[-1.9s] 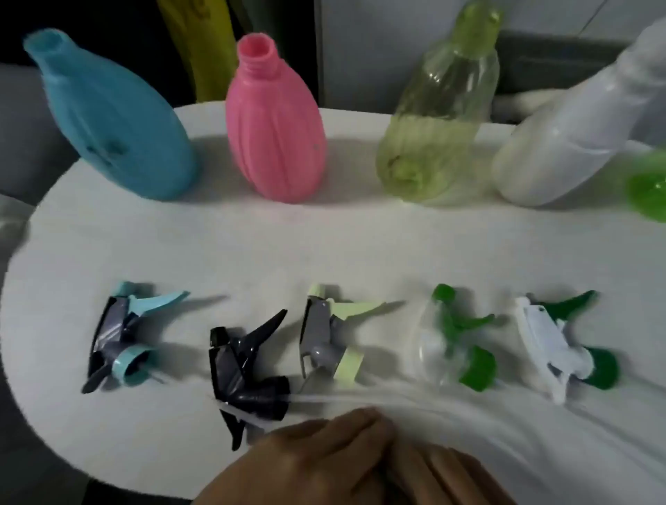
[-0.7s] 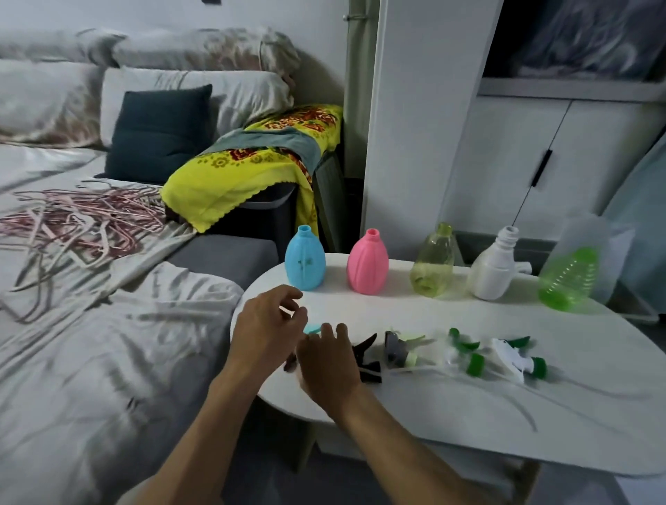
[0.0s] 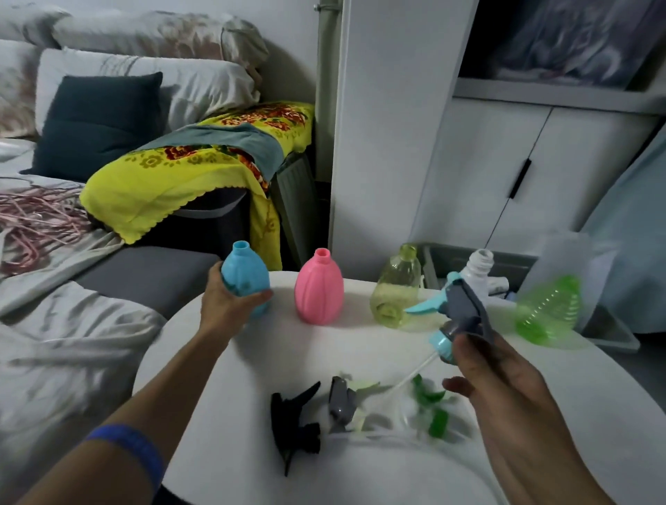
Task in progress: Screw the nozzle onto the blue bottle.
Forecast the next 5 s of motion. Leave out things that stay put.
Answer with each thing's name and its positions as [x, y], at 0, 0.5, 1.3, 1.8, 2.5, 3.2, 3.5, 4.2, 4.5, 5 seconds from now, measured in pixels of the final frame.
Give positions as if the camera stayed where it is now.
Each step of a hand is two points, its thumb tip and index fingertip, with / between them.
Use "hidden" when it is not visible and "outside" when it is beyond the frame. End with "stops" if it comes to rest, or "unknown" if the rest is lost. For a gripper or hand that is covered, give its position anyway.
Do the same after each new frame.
blue bottle: [246, 277] [289, 329] [350, 359] [359, 379] [344, 403] [363, 373] [403, 437] [432, 469] [435, 444] [417, 424]
gray and blue spray nozzle: [461, 310] [557, 306] [468, 368] [464, 334] [451, 357] [476, 450] [462, 295] [501, 338] [509, 325] [486, 322]
left hand: [273, 296]/[231, 265] [288, 383]/[272, 291] [337, 411]/[346, 316] [359, 444]/[364, 328] [332, 474]/[355, 350] [347, 419]/[364, 330] [406, 466]/[419, 386] outside/[438, 402] outside/[436, 384] outside/[420, 364]
right hand: [461, 346]/[449, 323] [517, 313]/[542, 275] [419, 372]/[480, 301] [433, 365]/[453, 322] [429, 398]/[414, 366] [437, 376]/[417, 406] [481, 333]/[425, 315] [440, 357]/[477, 400] [443, 346]/[483, 394] [418, 331]/[441, 368]

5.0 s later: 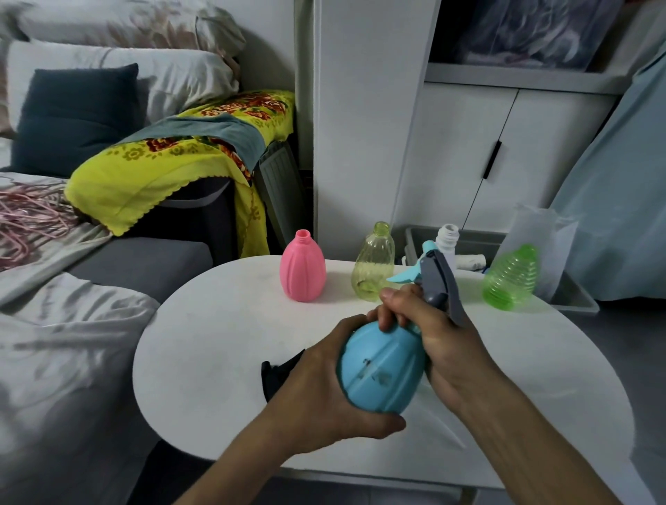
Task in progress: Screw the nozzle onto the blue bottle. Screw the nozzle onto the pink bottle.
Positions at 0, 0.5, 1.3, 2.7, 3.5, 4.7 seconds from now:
blue bottle: [381, 368] [381, 349] [373, 350] [230, 246] [233, 254] [233, 254]
gray and blue spray nozzle: [435, 279] [459, 261] [453, 276] [219, 198] [226, 203] [226, 203]
black spray nozzle: [277, 376] [277, 376] [277, 376] [277, 376] [277, 376] [494, 235]
left hand: [408, 429]/[384, 320] [361, 342]/[370, 325] [377, 363]/[368, 315] [245, 263]/[217, 232] [232, 274]/[196, 251] [312, 320]/[280, 255]
right hand: [381, 291]/[399, 319] [410, 261]/[413, 298] [411, 269]/[416, 298] [347, 341]/[353, 336] [297, 392]/[292, 366] [468, 254]/[504, 214]

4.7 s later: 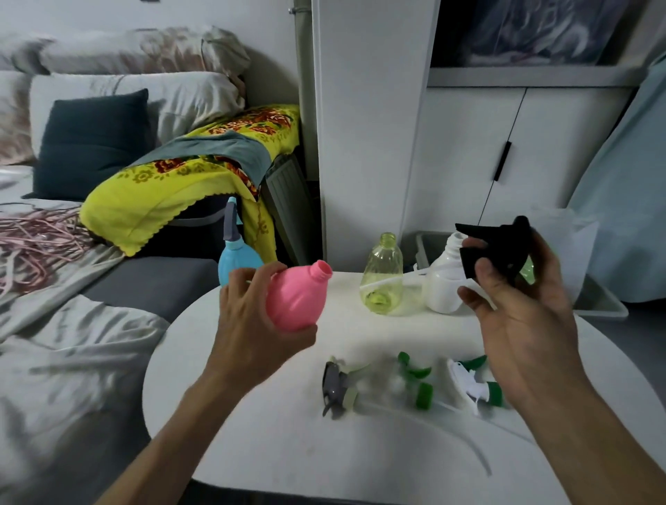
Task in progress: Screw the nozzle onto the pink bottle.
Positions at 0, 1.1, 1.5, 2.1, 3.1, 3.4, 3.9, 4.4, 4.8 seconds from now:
pink bottle: [298, 297] [327, 330] [323, 342] [322, 355] [343, 357] [342, 380] [349, 347] [365, 352] [367, 353]
black spray nozzle: [502, 248] [388, 309] [378, 336] [375, 353] [395, 302] [372, 283] [406, 308] [437, 291] [433, 277]
left hand: [317, 338]/[283, 273] [339, 373]/[316, 292] [333, 383]/[320, 300] [335, 399]/[325, 309] [369, 409]/[350, 316] [370, 412]/[356, 323] [382, 391]/[338, 311] [401, 402]/[362, 315] [397, 402]/[354, 297]
right hand: [476, 267]/[513, 223] [375, 340]/[379, 300] [381, 348]/[378, 317] [369, 363]/[365, 337] [427, 322]/[389, 296] [386, 326]/[378, 295] [379, 316]/[375, 306] [416, 304]/[408, 295] [426, 298]/[412, 287]

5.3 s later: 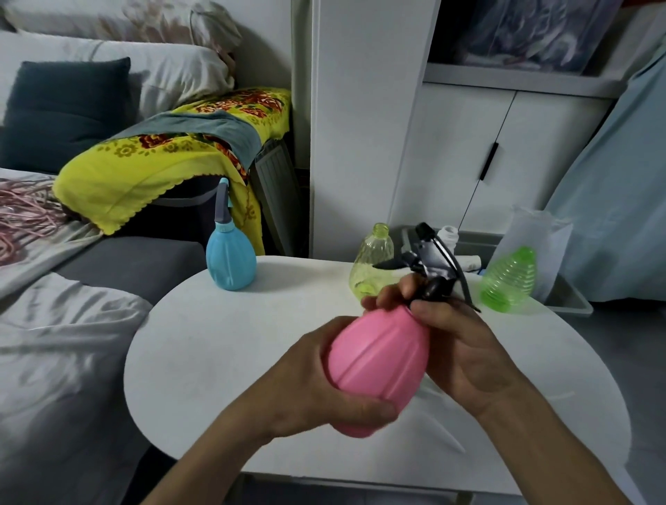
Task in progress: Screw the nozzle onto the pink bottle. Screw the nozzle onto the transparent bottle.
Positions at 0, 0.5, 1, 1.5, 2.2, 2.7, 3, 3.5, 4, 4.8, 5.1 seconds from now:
pink bottle: [378, 364] [385, 376] [390, 365] [382, 362] [295, 260] stops
transparent yellowish bottle: [371, 262] [371, 262] [371, 262] [371, 262] [371, 262] [371, 262] [371, 262] [369, 275] [331, 321] [344, 316] [346, 319]
black spray nozzle: [432, 262] [446, 278] [445, 278] [419, 289] [292, 213] stops
gray and pale yellow spray nozzle: [330, 377] [330, 377] [330, 377] [330, 377] [330, 377] [322, 372] [425, 269] [597, 219] [538, 223] [520, 237] [424, 278]
left hand: [393, 425]/[382, 323] [398, 428]/[393, 333] [419, 430]/[386, 330] [421, 422]/[378, 324] [307, 276]/[275, 235] [273, 314]/[256, 290] [345, 290]/[325, 253] [382, 305]/[356, 261] [324, 358]/[314, 296] [335, 351]/[327, 289] [340, 350]/[331, 287]
right hand: [405, 306]/[397, 303] [396, 304]/[416, 327] [393, 292]/[417, 321] [359, 301]/[366, 312] [392, 330]/[399, 323] [341, 385]/[337, 372] [425, 292]/[427, 283] [568, 236]/[575, 226] [517, 241]/[515, 232] [490, 257]/[487, 246] [395, 305]/[412, 290]

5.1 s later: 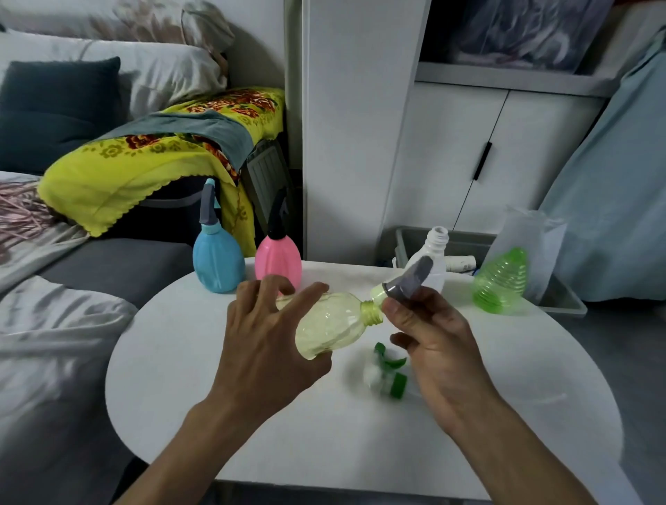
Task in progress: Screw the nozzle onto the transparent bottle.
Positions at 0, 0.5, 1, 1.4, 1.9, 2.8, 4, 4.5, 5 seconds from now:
transparent yellowish bottle: [331, 323] [317, 325] [320, 328] [323, 343] [321, 344] [329, 343] [337, 339] [339, 344] [354, 418]
gray and pale yellow spray nozzle: [408, 281] [389, 315] [391, 322] [387, 334] [388, 335] [397, 341] [402, 356] [408, 357] [414, 269]
left hand: [325, 355]/[315, 290] [305, 357]/[305, 295] [314, 361]/[316, 295] [318, 385]/[322, 312] [317, 389]/[320, 315] [314, 383]/[321, 313] [308, 361]/[320, 303] [327, 381]/[331, 315] [371, 403]/[392, 395]
right hand: [377, 309]/[396, 293] [376, 334]/[389, 306] [380, 339]/[378, 307] [376, 350]/[370, 325] [371, 355]/[367, 325] [365, 352]/[368, 308] [374, 323]/[381, 328] [398, 306]/[385, 316] [415, 307]/[381, 292]

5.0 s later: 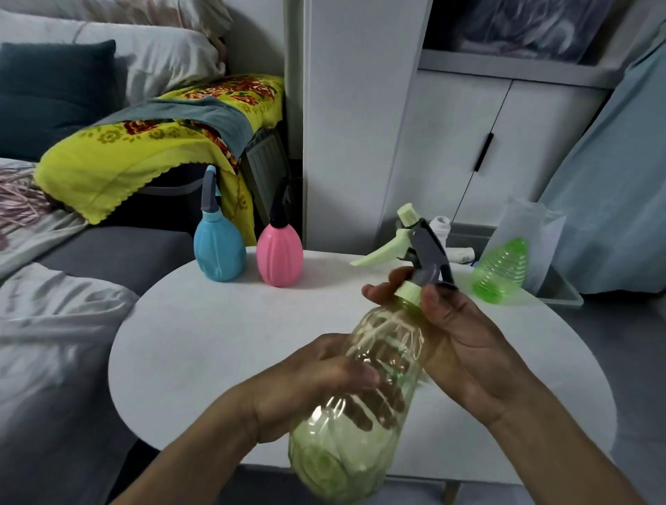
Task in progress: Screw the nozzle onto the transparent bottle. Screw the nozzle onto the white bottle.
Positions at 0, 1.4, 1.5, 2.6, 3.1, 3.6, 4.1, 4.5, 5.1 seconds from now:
transparent yellowish bottle: [359, 401] [395, 398] [395, 393] [340, 252] [347, 247] stops
white bottle: [438, 231] [438, 231] [438, 231] [438, 231] [438, 231] [432, 253] [425, 267] [356, 301] [312, 290]
gray and pale yellow spray nozzle: [423, 253] [457, 268] [461, 266] [356, 195] stops
clear and green spray nozzle: [389, 362] [389, 362] [389, 362] [389, 362] [389, 362] [389, 362] [389, 362] [389, 362] [501, 219]
left hand: [377, 385]/[396, 379] [439, 403]/[414, 369] [438, 415]/[417, 351] [325, 299]/[304, 254] [341, 305]/[325, 259] [365, 325]/[353, 275] [396, 346]/[360, 257] [368, 365]/[344, 273] [305, 346]/[301, 264]
right hand: [423, 291]/[387, 278] [405, 286]/[435, 324] [412, 276]/[444, 314] [331, 259]/[355, 240] [348, 278]/[367, 258] [410, 260]/[447, 236] [393, 277]/[409, 246] [396, 349]/[384, 325] [491, 235]/[493, 232]

